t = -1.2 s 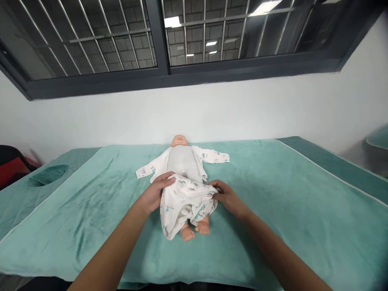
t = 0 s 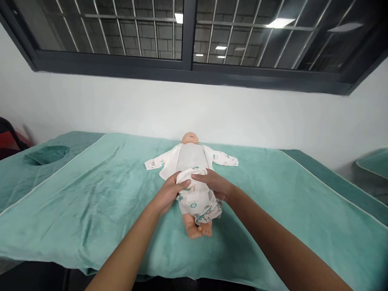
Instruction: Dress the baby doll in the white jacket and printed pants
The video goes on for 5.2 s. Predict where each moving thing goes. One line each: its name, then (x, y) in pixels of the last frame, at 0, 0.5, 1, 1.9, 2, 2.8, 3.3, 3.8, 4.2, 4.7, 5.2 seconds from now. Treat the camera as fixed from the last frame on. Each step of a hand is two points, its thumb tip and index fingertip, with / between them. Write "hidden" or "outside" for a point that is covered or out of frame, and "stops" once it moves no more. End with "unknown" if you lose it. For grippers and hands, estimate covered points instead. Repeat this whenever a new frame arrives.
white printed baby pants: (198, 198) (199, 198) (199, 196) (196, 199) (201, 199) (200, 200) (200, 201) (188, 224) (182, 237) (185, 229) (185, 214)
left hand: (192, 181)/(193, 176) (197, 180)/(199, 176) (196, 181)/(198, 175) (194, 174)/(192, 169) (199, 181)/(199, 176) (197, 190)/(199, 183) (191, 196)/(193, 178) (191, 229)/(186, 213) (187, 248)/(186, 233) (187, 239)/(185, 230) (174, 218)/(178, 212)
right hand: (192, 179)/(186, 177) (196, 177)/(187, 178) (199, 177)/(190, 176) (199, 199)/(188, 188) (204, 180)/(193, 177) (203, 193)/(196, 188) (198, 201)/(194, 194) (190, 218)/(187, 208) (191, 226)/(187, 218) (191, 229)/(184, 214) (194, 218)/(186, 210)

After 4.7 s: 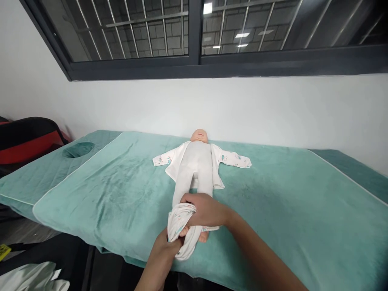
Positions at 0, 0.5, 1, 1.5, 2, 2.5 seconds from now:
white printed baby pants: (184, 226) (184, 211) (185, 204) (192, 205) (192, 205) (192, 212)
left hand: (185, 236)/(185, 228) (172, 215)/(177, 209) (172, 216)/(176, 194) (178, 176)/(179, 172) (177, 180)/(178, 178) (179, 200)/(176, 198)
right hand: (185, 228)/(181, 211) (189, 217)/(183, 208) (195, 201)/(190, 194) (211, 169)/(217, 164) (251, 167)/(252, 169) (200, 198)/(205, 202)

